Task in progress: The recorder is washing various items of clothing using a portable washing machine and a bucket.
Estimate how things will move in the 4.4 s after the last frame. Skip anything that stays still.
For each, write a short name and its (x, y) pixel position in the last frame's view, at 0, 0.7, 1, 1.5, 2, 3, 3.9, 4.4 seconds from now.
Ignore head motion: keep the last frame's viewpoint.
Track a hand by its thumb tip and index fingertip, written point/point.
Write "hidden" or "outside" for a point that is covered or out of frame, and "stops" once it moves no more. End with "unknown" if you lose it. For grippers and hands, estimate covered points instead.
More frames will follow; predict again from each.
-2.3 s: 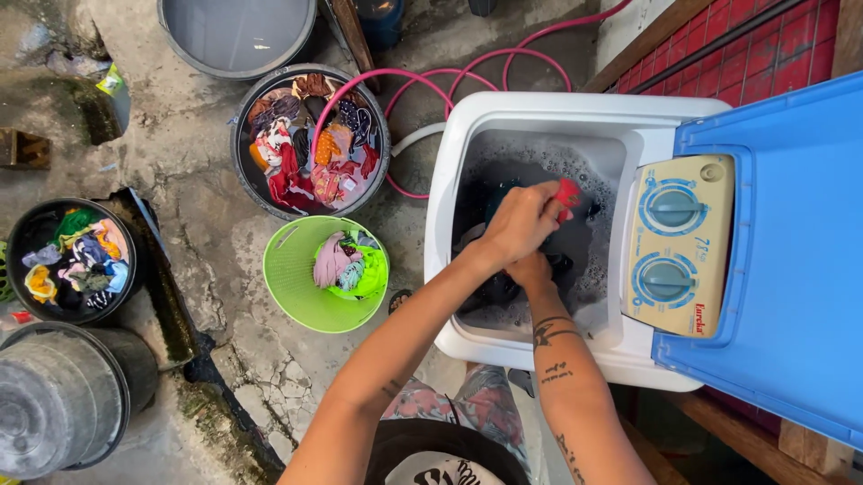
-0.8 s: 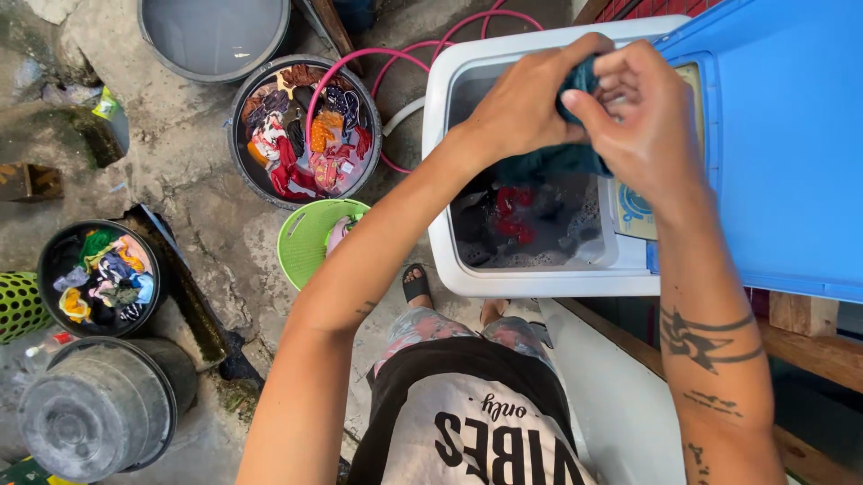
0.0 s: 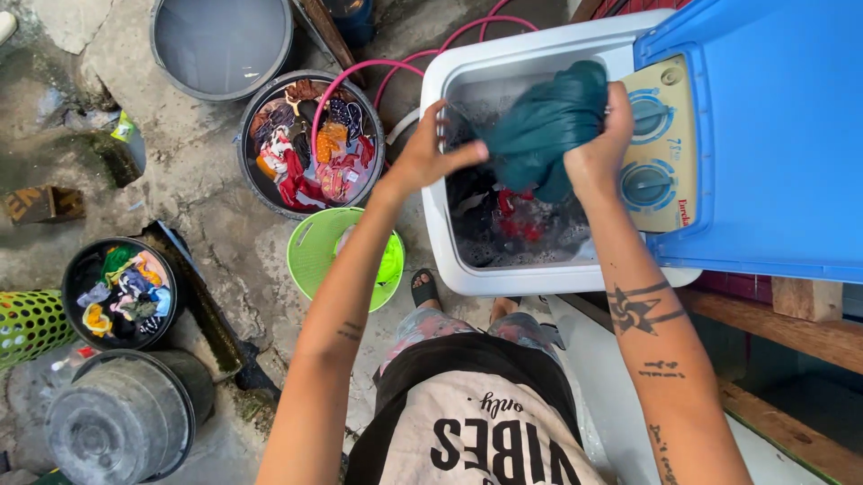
dark teal garment: (550, 132) (551, 132) (538, 110) (494, 171) (509, 156) (412, 204) (359, 272) (359, 272)
left hand: (474, 136)/(452, 107) (567, 158)/(560, 83) (536, 141)/(546, 102) (437, 120)/(517, 190) (491, 201)/(483, 158) (324, 235)/(330, 217) (335, 244)/(338, 237) (494, 190)/(498, 179)
right hand: (567, 103)/(579, 95) (512, 223)/(545, 145) (511, 181)/(531, 130) (511, 135)/(518, 110) (520, 151)/(512, 134) (369, 234)/(340, 200) (332, 255)/(326, 246) (519, 180)/(516, 175)

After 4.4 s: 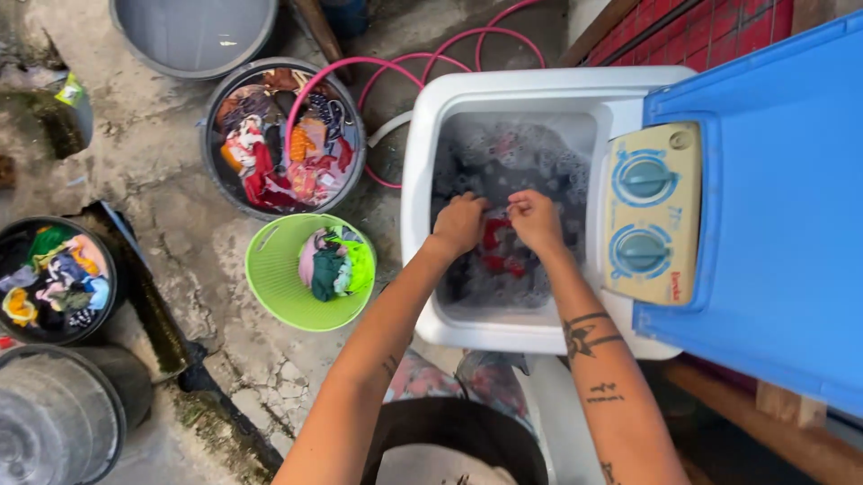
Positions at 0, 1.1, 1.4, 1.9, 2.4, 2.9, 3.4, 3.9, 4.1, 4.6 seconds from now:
dark navy garment with pale stripe: hidden (508, 234) (538, 208) (517, 248) (639, 232) (533, 212) (600, 217) (587, 224) (610, 203) (582, 158)
left hand: (486, 215)/(492, 203) (542, 191)/(527, 181) (562, 194)/(559, 177) (495, 231)/(495, 212) (732, 265)/(727, 221) (465, 203)/(461, 157) (534, 225)/(533, 176) (582, 209)/(659, 174) (615, 212)/(678, 157) (530, 156)/(519, 82)
right hand: (513, 205)/(510, 199) (514, 207)/(511, 202) (550, 215)/(549, 198) (551, 254)/(555, 234) (509, 253)/(523, 219) (582, 193)/(603, 178) (609, 229)/(673, 186) (539, 251)/(562, 206) (529, 264)/(555, 208) (609, 183)/(642, 153)

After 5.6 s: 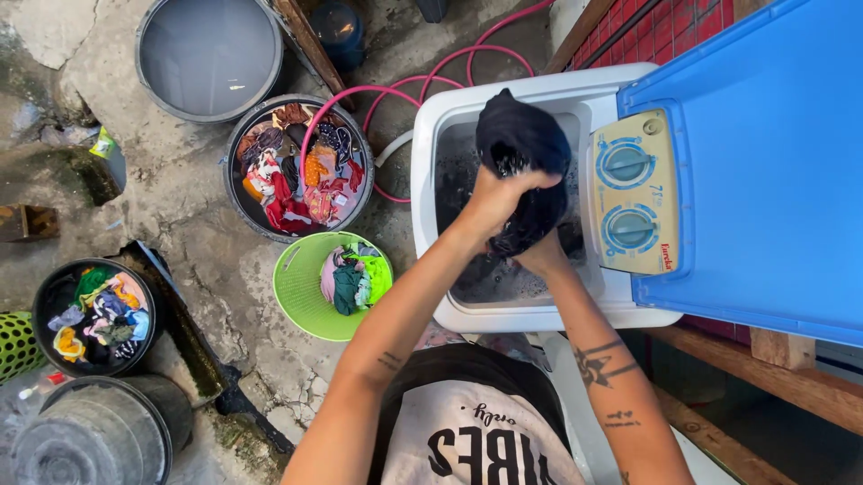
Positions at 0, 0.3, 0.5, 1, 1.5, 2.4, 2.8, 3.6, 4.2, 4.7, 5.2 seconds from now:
dark navy garment with pale stripe: (522, 168) (523, 153) (542, 166) (541, 191) (519, 219) (542, 194) (488, 188) (291, 304) (362, 272) stops
red patterned garment: (509, 247) (509, 247) (509, 247) (509, 247) (509, 247) (509, 247) (509, 247) (509, 247) (509, 247) (506, 227) (509, 202)
left hand: (555, 181)/(546, 148) (485, 110)/(517, 110) (400, 102)/(462, 89) (500, 152)/(533, 175) (511, 246)/(523, 231) (511, 216)/(506, 170) (471, 227)/(462, 160) (304, 329)/(265, 300) (404, 243)/(404, 237) (485, 217)/(483, 217) (472, 221)/(470, 216)
right hand: (486, 258)/(505, 193) (545, 179)/(568, 145) (561, 184)/(589, 131) (620, 157)/(595, 135) (546, 211)/(532, 158) (540, 188)/(555, 168) (521, 180)/(522, 150) (319, 296)/(274, 272) (407, 244)/(398, 225) (504, 216)/(503, 207) (500, 227)/(501, 222)

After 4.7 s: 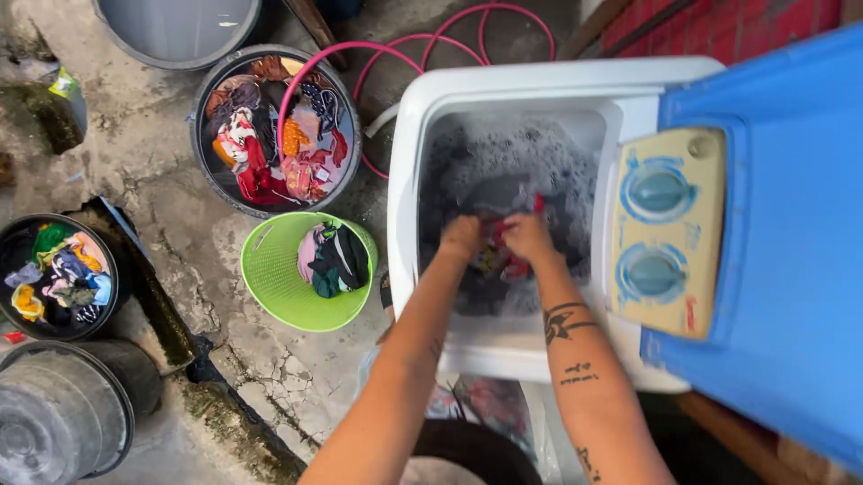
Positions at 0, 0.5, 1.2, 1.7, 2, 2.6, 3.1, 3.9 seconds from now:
red patterned garment: (504, 242) (511, 210) (520, 247) (542, 198) (558, 256) (577, 200) (554, 230) (537, 244)
left hand: (481, 231)/(478, 230) (465, 231)/(464, 224) (740, 323)/(742, 301) (491, 230)/(494, 204) (524, 315)/(504, 244) (584, 252)/(593, 205) (517, 213)/(562, 228) (553, 359)/(564, 329)
right hand: (503, 232)/(504, 220) (498, 236)/(500, 228) (536, 265)/(548, 221) (580, 254)/(592, 229) (585, 346)/(602, 301) (550, 337)/(634, 252) (560, 318)/(579, 274) (570, 305)/(578, 280)

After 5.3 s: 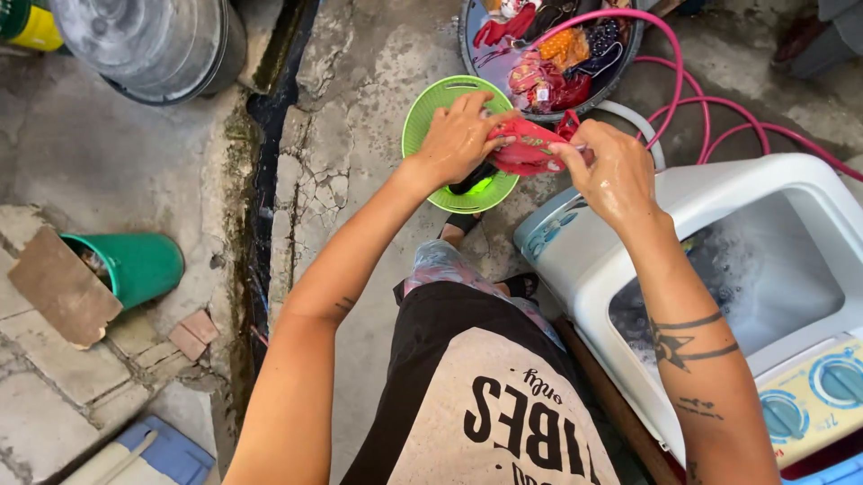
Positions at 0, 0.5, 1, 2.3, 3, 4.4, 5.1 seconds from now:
red patterned garment: (526, 145) (466, 153) stops
yellow floral garment: hidden hidden hidden (641, 305) (709, 261) (645, 258) (689, 259)
left hand: (507, 143)/(513, 116) (489, 134)/(496, 107) (712, 269)/(712, 263) outside (841, 264)/(824, 260) (750, 376)/(740, 365) (739, 305)/(755, 299)
right hand: (553, 146)/(575, 149) (531, 105)/(524, 88) (712, 261)/(723, 248) (703, 299)/(723, 285) (820, 368)/(856, 358) (782, 352)/(819, 321) (770, 344)/(780, 342)

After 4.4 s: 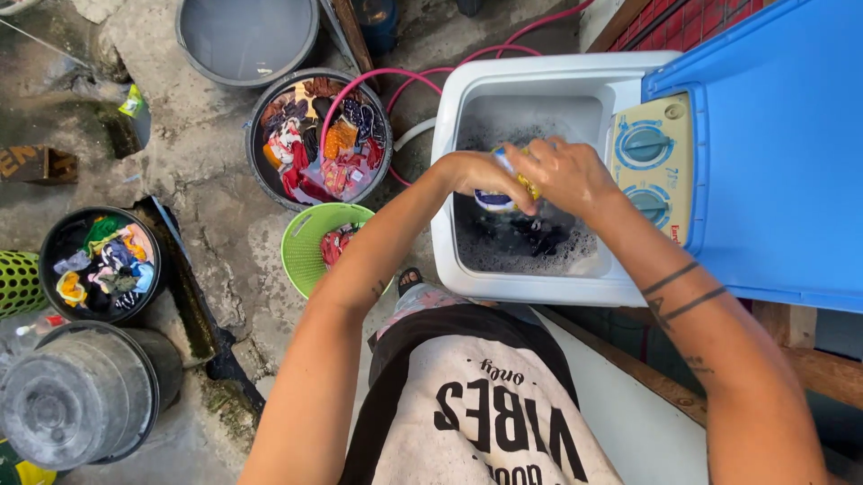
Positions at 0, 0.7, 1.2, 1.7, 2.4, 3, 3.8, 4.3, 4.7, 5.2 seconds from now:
yellow floral garment: (510, 186) (540, 155) (509, 172) (414, 170) (378, 244) (342, 239) stops
bright green garment: hidden hidden hidden hidden hidden hidden (515, 172) (502, 198) (511, 201) (587, 94)
left hand: (531, 212)/(536, 207) (510, 172)/(514, 158) (492, 153)/(493, 154) (305, 193)/(295, 184) (299, 255)/(292, 245) (287, 263)/(275, 243) (497, 183)/(501, 168) (480, 209)/(480, 211) (494, 194)/(489, 176) (521, 173)/(521, 149)
right hand: (529, 178)/(507, 146) (544, 174)/(550, 166) (506, 206)/(514, 162) (428, 159)/(430, 157) (281, 250)/(278, 245) (328, 219)/(319, 216) (533, 179)/(530, 176) (503, 210)/(509, 209) (515, 166)/(519, 186) (625, 70)/(598, 88)

